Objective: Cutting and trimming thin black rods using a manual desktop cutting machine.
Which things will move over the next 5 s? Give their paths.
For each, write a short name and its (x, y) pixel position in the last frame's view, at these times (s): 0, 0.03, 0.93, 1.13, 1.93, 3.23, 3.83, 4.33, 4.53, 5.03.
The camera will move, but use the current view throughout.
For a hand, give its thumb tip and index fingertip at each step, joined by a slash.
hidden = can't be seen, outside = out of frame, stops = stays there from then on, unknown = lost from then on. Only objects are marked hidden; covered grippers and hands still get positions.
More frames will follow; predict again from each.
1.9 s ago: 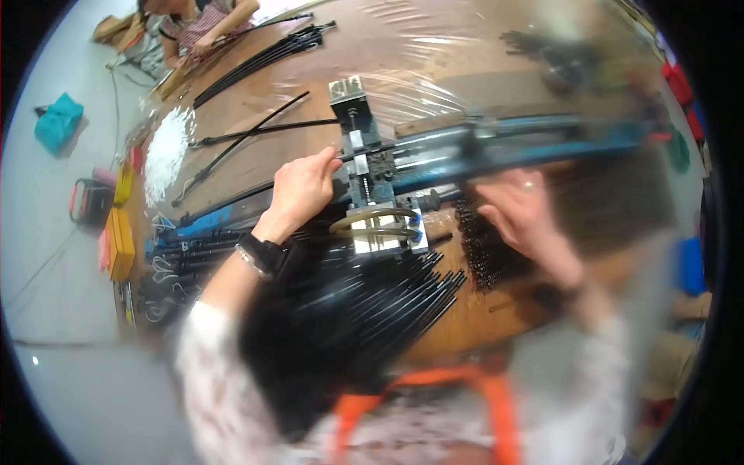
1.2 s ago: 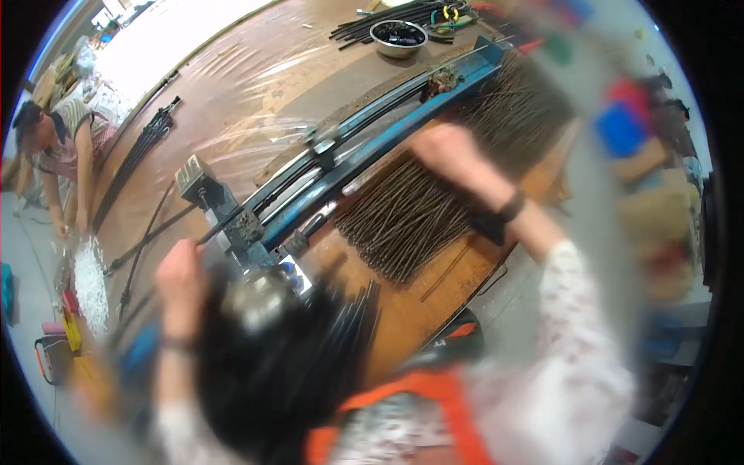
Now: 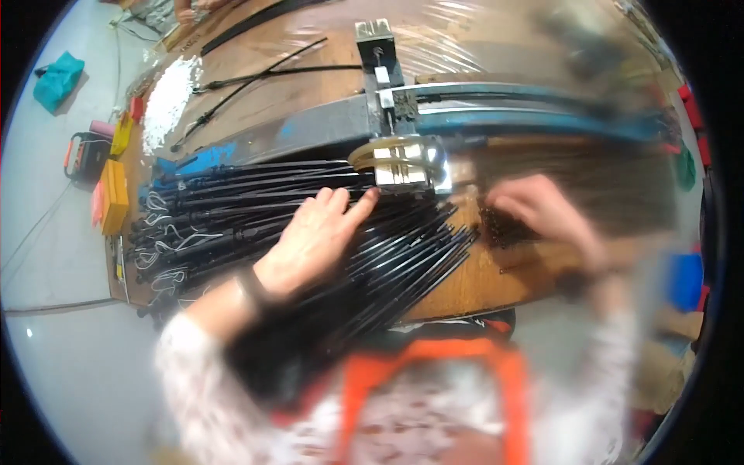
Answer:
black rod with handle: hidden hidden (444, 140) (523, 122) (508, 117) (455, 132) (380, 122) (183, 77) (166, 125) (188, 143)
long thin coil spring: hidden hidden (574, 168) (611, 183) (603, 158) hidden (549, 147) outside outside hidden
left hand: (344, 226)/(369, 189) (347, 230)/(372, 193) (459, 150)/(485, 141) (518, 132)/(537, 130) (512, 120)/(532, 119) (476, 156)/(510, 140) (385, 131)/(430, 114) (189, 81)/(188, 61) (171, 130)/(168, 112) (200, 145)/(197, 130)
right hand: (500, 205)/(495, 199) (498, 205)/(493, 198) (567, 176)/(580, 150) (597, 174)/(618, 147) (599, 166)/(612, 148) (640, 149)/(652, 144) (537, 147)/(537, 129) (464, 86)/(456, 80) (378, 84)/(375, 79) (468, 73)/(465, 76)

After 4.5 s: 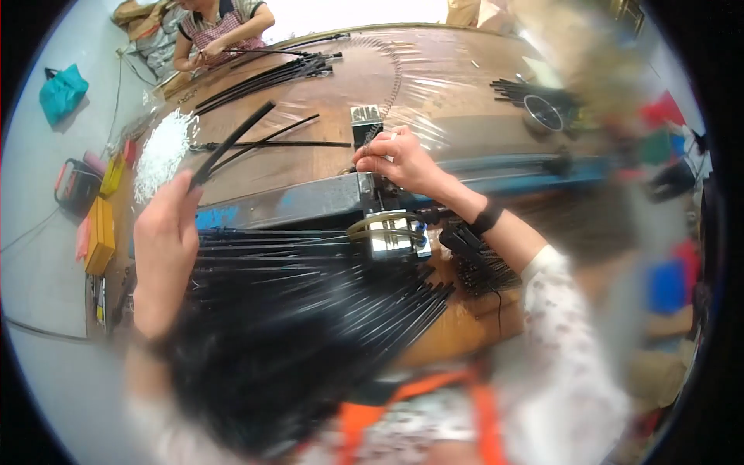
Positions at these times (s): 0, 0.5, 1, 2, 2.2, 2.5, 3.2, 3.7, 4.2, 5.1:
black rod with handle: (192, 186) (200, 206) (249, 188) (273, 193) (299, 189) (292, 187) (275, 181) (262, 185) stops
long thin coil spring: hidden hidden hidden hidden hidden hidden hidden hidden (545, 232) (539, 249)
left hand: (193, 191)/(191, 173) (209, 209)/(206, 193) (348, 174)/(332, 176) (344, 179)/(337, 180) (337, 180)/(332, 182) (308, 178)/(308, 171) (281, 182)/(283, 173) (335, 262)/(333, 259) (310, 265)/(320, 257) (426, 282)/(450, 267)
right hand: (363, 165)/(361, 160) (437, 151)/(434, 154) (530, 157)/(530, 157) (465, 234)/(463, 211) (446, 232)/(442, 214) (424, 238)/(418, 223) (479, 246)/(479, 226) (477, 245)/(476, 229) (466, 251)/(464, 238) (479, 289)/(474, 264)

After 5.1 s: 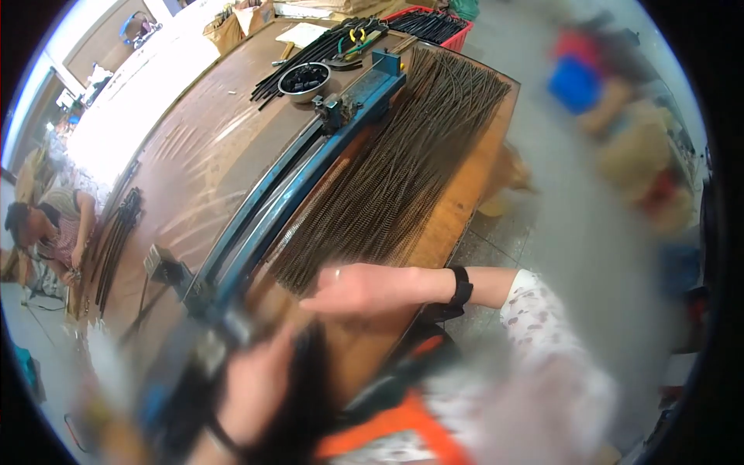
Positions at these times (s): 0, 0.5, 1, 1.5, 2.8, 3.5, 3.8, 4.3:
black rod with handle: (250, 372) (225, 294) (237, 272) (234, 271) (188, 338) (113, 409) (132, 412) (146, 369)
long thin coil spring: (366, 227) (361, 183) (405, 147) (360, 156) hidden (100, 254) (110, 310) hidden
left hand: (282, 353)/(288, 326) (263, 270)/(266, 258) (276, 250)/(277, 231) (260, 253)/(267, 226) (192, 335)/(197, 301) (118, 411)/(104, 398) (138, 415)/(126, 403) (180, 318)/(177, 310)
right hand: (336, 316)/(303, 308) (340, 200)/(324, 163) (403, 121)/(407, 109) (364, 153)/(359, 120) (244, 290)/(214, 285) (173, 304)/(173, 299) (180, 307)/(184, 299) (304, 141)/(302, 141)

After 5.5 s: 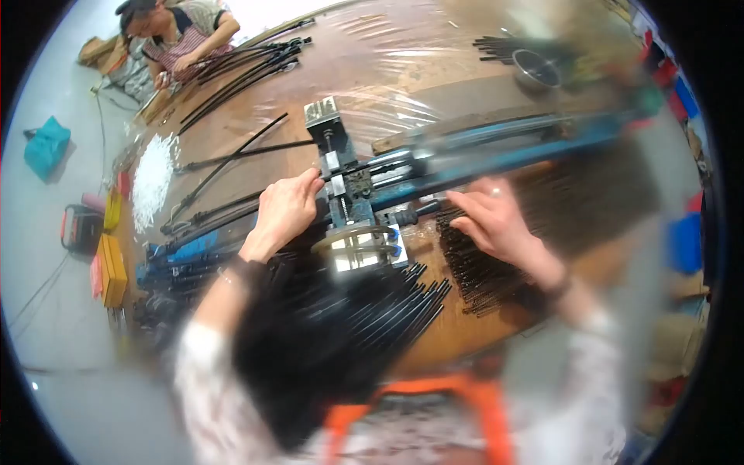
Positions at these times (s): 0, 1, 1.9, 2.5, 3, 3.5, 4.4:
black rod with handle: (250, 209) (253, 192) hidden hidden hidden hidden hidden
black rod with handle: hidden hidden (332, 307) (384, 270) (437, 206) (432, 193) (225, 186)
long thin coil spring: hidden hidden (531, 232) (544, 224) (561, 211) (549, 188) (458, 123)
left hand: (319, 182)/(313, 182) (259, 181)/(258, 175) (343, 305)/(358, 292) (397, 271)/(417, 253) (465, 210)/(475, 197) (454, 203)/(461, 183) (259, 174)/(267, 149)
right hand: (456, 220)/(453, 196) (469, 246)/(467, 237) (451, 271)/(451, 262) (475, 252)/(477, 232) (551, 211)/(562, 186) (549, 185)/(556, 167) (503, 171)/(500, 152)

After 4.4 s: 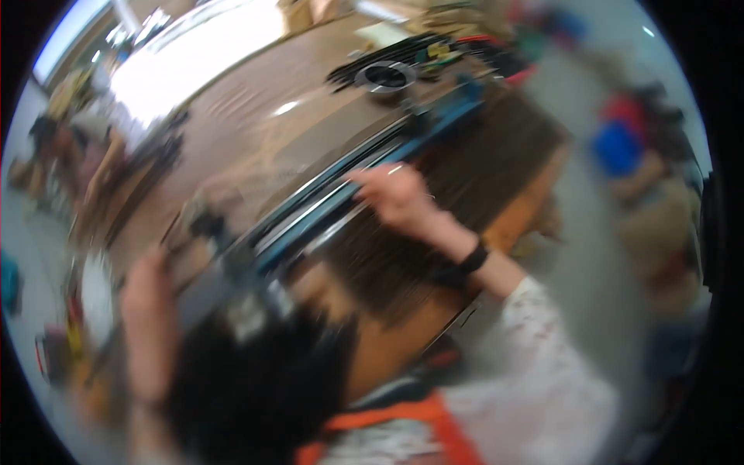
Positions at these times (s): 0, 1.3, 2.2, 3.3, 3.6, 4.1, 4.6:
black rod with handle: (149, 285) (155, 313) (173, 309) (172, 293) (155, 266) stops
black rod with handle: hidden hidden hidden hidden hidden (251, 361) (275, 340)
long thin coil spring: hidden hidden hidden hidden hidden (404, 251) (436, 237)
left hand: (169, 269)/(168, 249) (220, 264)/(216, 261) (224, 263)/(220, 268) (181, 291)/(182, 287) (249, 336)/(248, 335) (279, 355)/(280, 342) (295, 342)/(299, 317)
right hand: (368, 194)/(357, 179) (395, 135)/(393, 133) (361, 212)/(346, 201) (349, 266)/(343, 253) (343, 255)/(339, 248) (350, 308)/(355, 296) (356, 294)/(358, 286)

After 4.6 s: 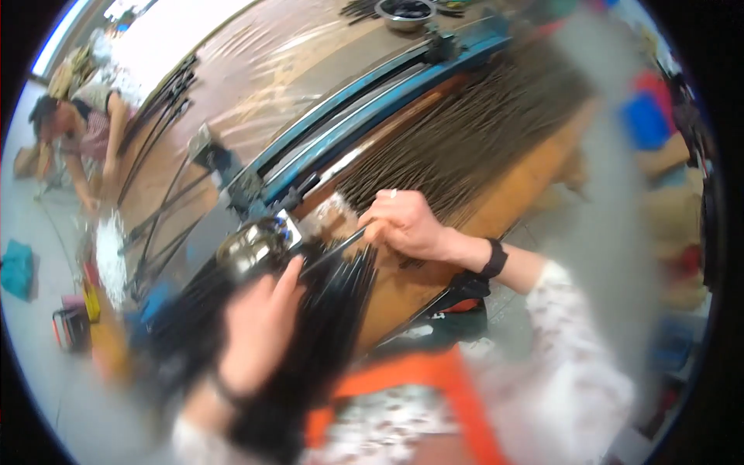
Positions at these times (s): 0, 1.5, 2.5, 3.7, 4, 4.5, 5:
black rod with handle: (273, 291) (204, 235) (184, 241) (119, 304) (134, 309) (158, 275) (165, 269)
long thin coil spring: (453, 169) (385, 136) (315, 147) (126, 183) hidden hidden hidden
left hand: (296, 291)/(298, 263) (224, 222)/(240, 204) (191, 251)/(201, 219) (123, 313)/(117, 307) (141, 302)/(135, 297) (216, 213)/(210, 215) (223, 209)/(220, 210)
right hand: (363, 234)/(365, 225) (368, 159)/(369, 148) (314, 168)/(289, 142) (201, 219)/(203, 213) (300, 123)/(297, 122) (383, 75)/(383, 71) (397, 86)/(383, 76)

